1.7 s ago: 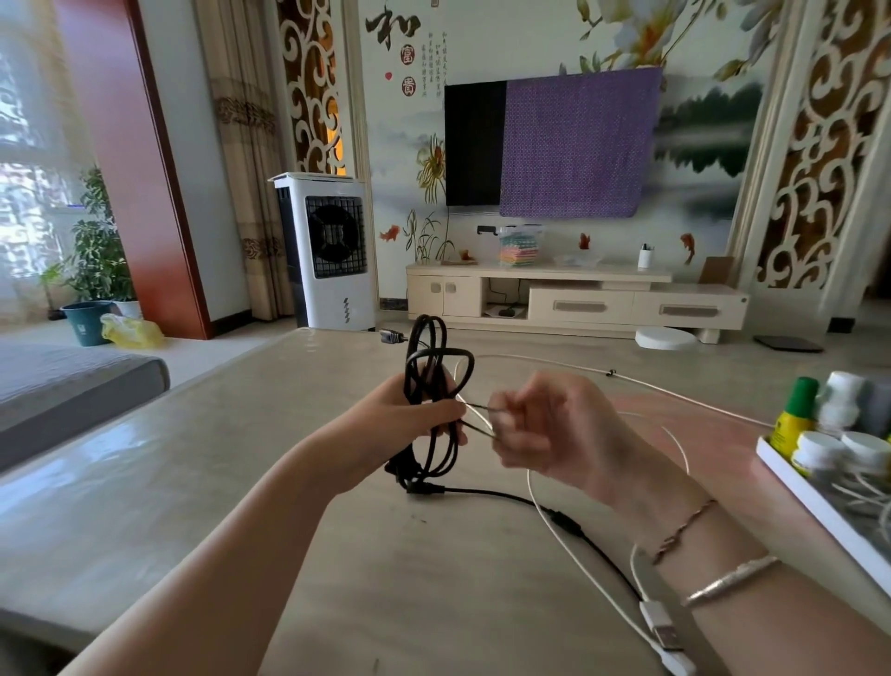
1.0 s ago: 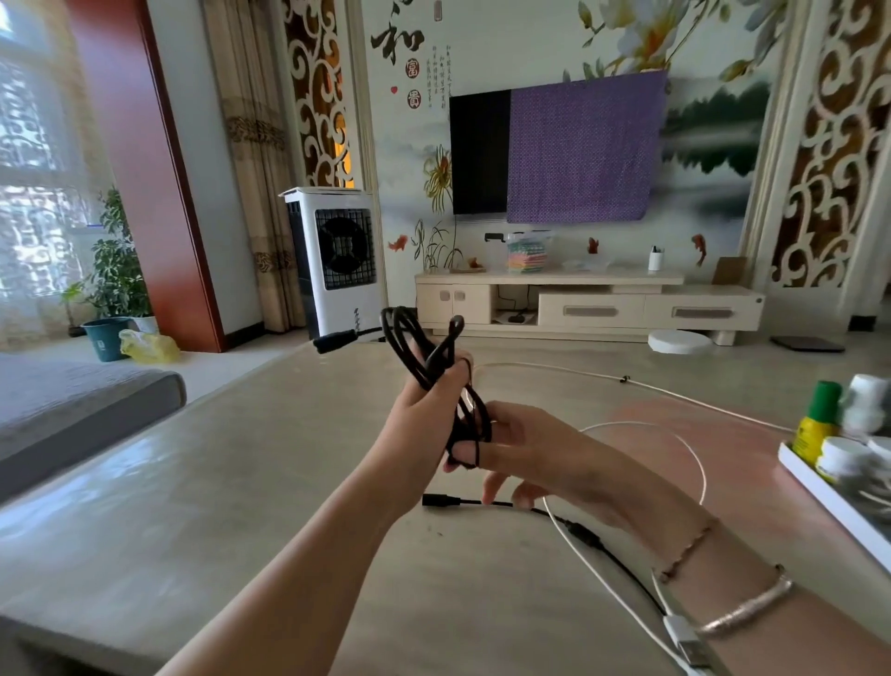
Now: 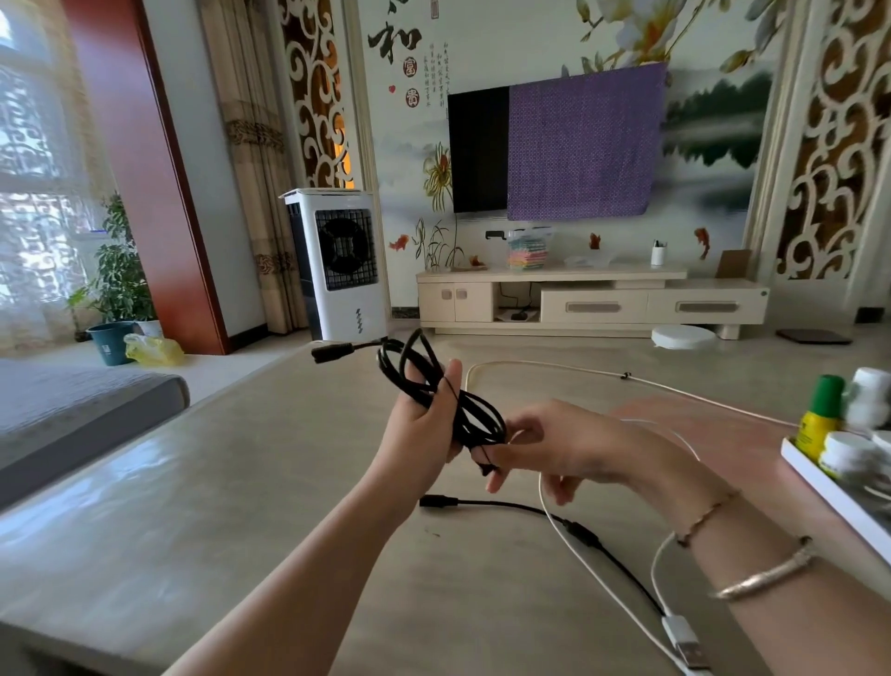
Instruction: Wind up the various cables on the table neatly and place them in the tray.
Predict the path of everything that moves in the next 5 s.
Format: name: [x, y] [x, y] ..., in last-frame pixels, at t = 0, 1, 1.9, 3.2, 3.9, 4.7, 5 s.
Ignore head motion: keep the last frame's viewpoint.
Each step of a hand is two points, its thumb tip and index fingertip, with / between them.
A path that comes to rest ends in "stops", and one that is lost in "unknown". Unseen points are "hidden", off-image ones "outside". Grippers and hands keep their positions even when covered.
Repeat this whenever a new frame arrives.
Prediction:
long black power cable: [440, 399] [459, 402] [516, 437] [515, 446] [544, 420] outside outside
left hand: [454, 356]/[449, 384] [485, 370]/[479, 399] [516, 392]/[514, 388] [554, 443]/[538, 440] [575, 440]/[550, 428] outside outside
right hand: [467, 451]/[478, 460] [493, 408]/[471, 405] [550, 412]/[532, 401] [560, 415]/[548, 409] [597, 405]/[585, 392] outside outside

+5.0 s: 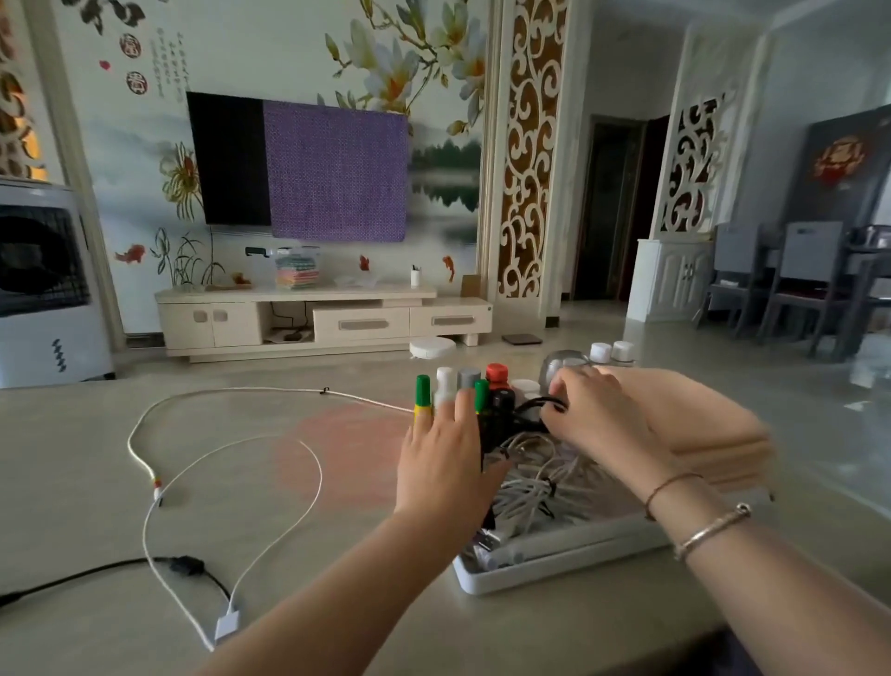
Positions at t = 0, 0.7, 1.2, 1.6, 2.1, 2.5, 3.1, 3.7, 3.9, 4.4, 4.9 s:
long black power cable: [518, 421] [516, 440] stops
white USB cable: [237, 442] [237, 442] [237, 442] [207, 499] [239, 425] [170, 415] [79, 453] [193, 463] [196, 487] [222, 514] [419, 428]
left hand: [503, 452]/[472, 395] [469, 427]/[474, 438] [154, 450]/[183, 439] [180, 498]/[151, 503] [195, 508]/[190, 527] [108, 481]/[113, 488] [62, 494]/[50, 491] [148, 459]/[143, 465] [139, 469]/[139, 476] [134, 512]/[163, 500] [341, 412]/[350, 416]
right hand: [549, 404]/[550, 399] [508, 415]/[502, 428] [246, 436]/[231, 446] [173, 501]/[160, 508] [257, 416]/[244, 419] [184, 505]/[139, 513] [218, 435]/[200, 448] [208, 427]/[194, 425] [211, 461]/[213, 453] [245, 483]/[244, 495] [431, 385]/[432, 388]

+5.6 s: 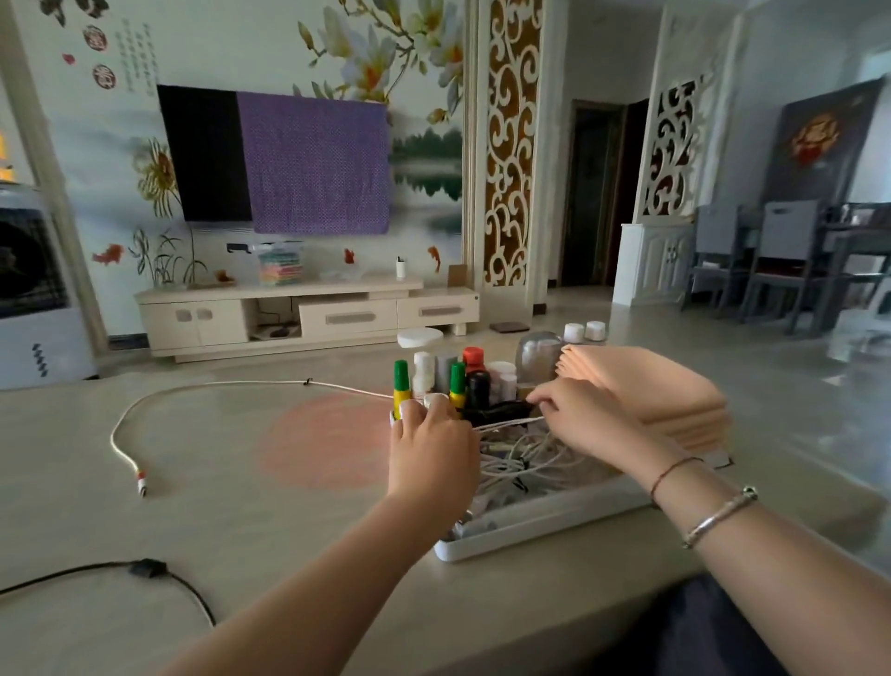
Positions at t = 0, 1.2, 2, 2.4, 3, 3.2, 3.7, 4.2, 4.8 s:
white USB cable: [508, 425] [494, 436] [494, 436] [494, 436] [494, 436] [494, 436] hidden hidden hidden
short black adapter cable: [148, 567] [158, 567] [416, 355] [488, 406] [475, 473] hidden hidden hidden hidden
beige braided charging cable: [308, 382] [308, 382] [308, 382] [308, 382] [308, 382] [308, 382] [286, 382] [264, 386] [191, 438]
left hand: [470, 425]/[468, 436] [111, 560]/[92, 554] [369, 381]/[359, 389] [447, 438]/[447, 435] [299, 431]/[308, 432] [174, 466]/[185, 466] [122, 460]/[147, 454] [65, 428]/[65, 431] outside
right hand: [543, 395]/[520, 392] [160, 580]/[188, 552] [462, 362]/[468, 356] [537, 400]/[516, 410] [383, 388]/[367, 404] [295, 421]/[273, 439] [215, 458]/[189, 465] [206, 465]/[168, 457] [79, 495]/[72, 494]

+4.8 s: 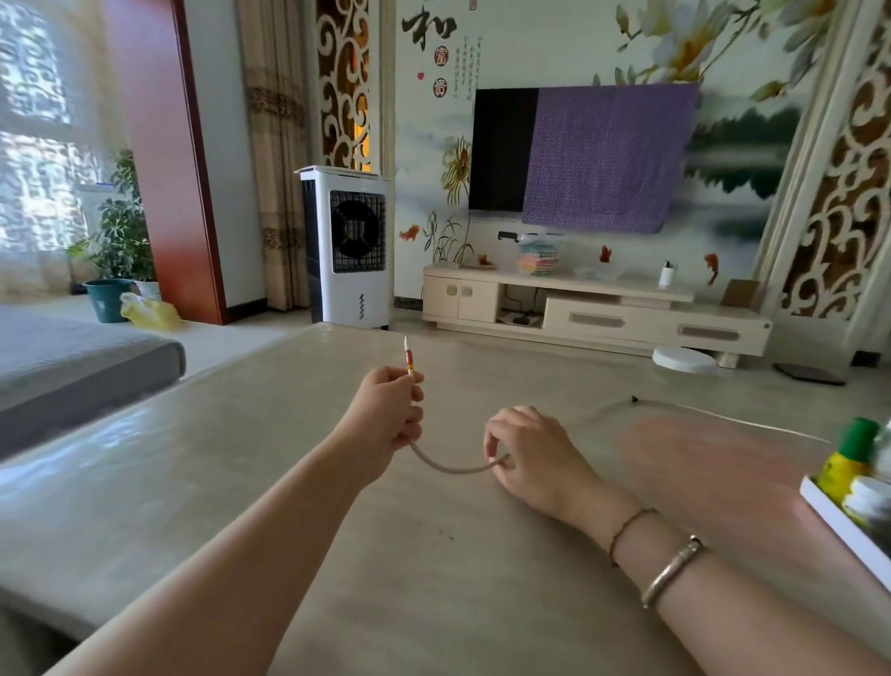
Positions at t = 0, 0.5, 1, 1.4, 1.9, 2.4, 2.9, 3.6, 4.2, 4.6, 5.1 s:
beige braided charging cable: [557, 425] [502, 465] [516, 436] [487, 412] [487, 433] [461, 424] [459, 457] [467, 463] [501, 470] [501, 465] [492, 433]
left hand: [409, 383]/[420, 378] [527, 450]/[491, 461] [473, 440]/[477, 467] [460, 408]/[474, 413] [524, 434]/[514, 428] [465, 398]/[472, 404] [465, 412]/[471, 420] [477, 417]/[489, 430] [570, 462]/[517, 464] [540, 455]/[539, 461] [509, 428]/[517, 436]
right hand: [491, 452]/[485, 449] [506, 470]/[513, 467] [570, 448]/[570, 436] [517, 432]/[535, 452] [532, 399]/[518, 422] [563, 502]/[553, 484] [601, 477]/[597, 481] [591, 455]/[586, 460] [571, 425]/[570, 420] [568, 423]/[580, 405] [568, 407]/[563, 405]

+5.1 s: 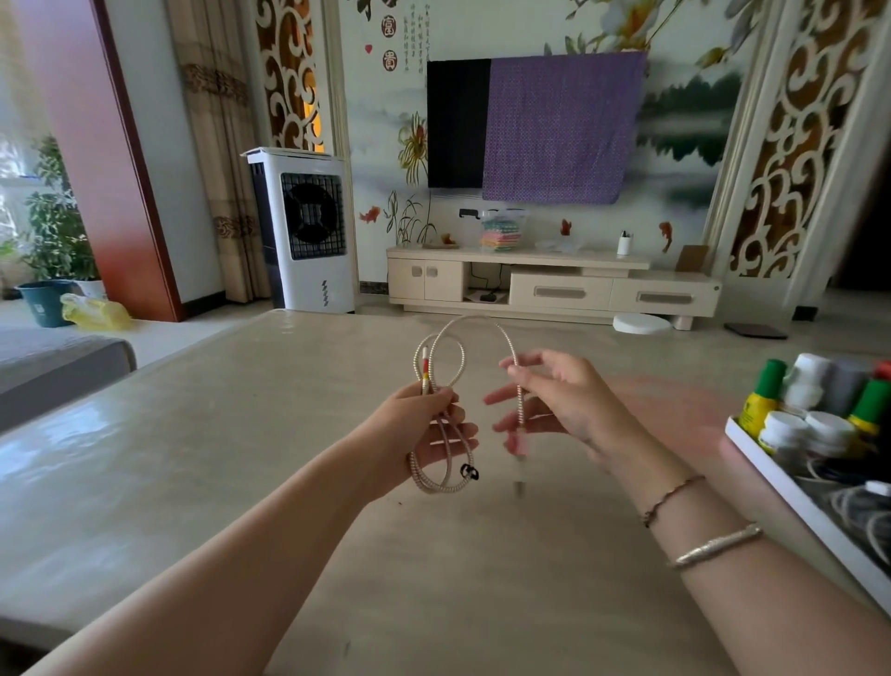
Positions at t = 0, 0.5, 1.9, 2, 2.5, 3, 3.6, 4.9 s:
beige braided charging cable: [448, 404] [475, 422] [426, 398] [433, 402] [460, 412] [460, 409] [441, 398] [459, 395]
left hand: [453, 394]/[460, 401] [489, 399]/[507, 403] [436, 378]/[441, 387] [445, 384]/[449, 393] [470, 392]/[497, 410] [471, 386]/[477, 393] [463, 381]/[458, 388] [475, 398]/[477, 424]
right hand: [508, 369]/[503, 368] [478, 385]/[484, 408] [465, 419]/[467, 411] [469, 421]/[470, 412] [469, 403]/[479, 404] [481, 379]/[487, 380] [480, 402]/[499, 420] [536, 326]/[491, 344]

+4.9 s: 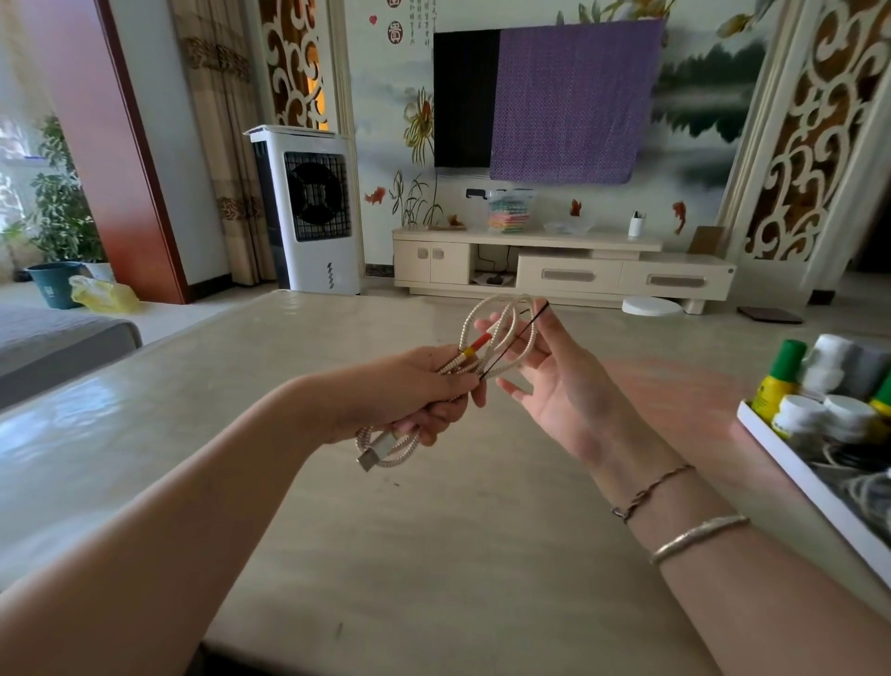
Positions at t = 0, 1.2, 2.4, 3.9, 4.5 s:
beige braided charging cable: [459, 374] [468, 431] [534, 385] outside outside
left hand: [476, 377]/[478, 403] [467, 441]/[460, 415] [541, 395]/[527, 388] [791, 362]/[792, 358] [794, 431]/[752, 450]
right hand: [541, 302]/[494, 322] [482, 429]/[473, 408] [554, 314]/[562, 355] outside outside

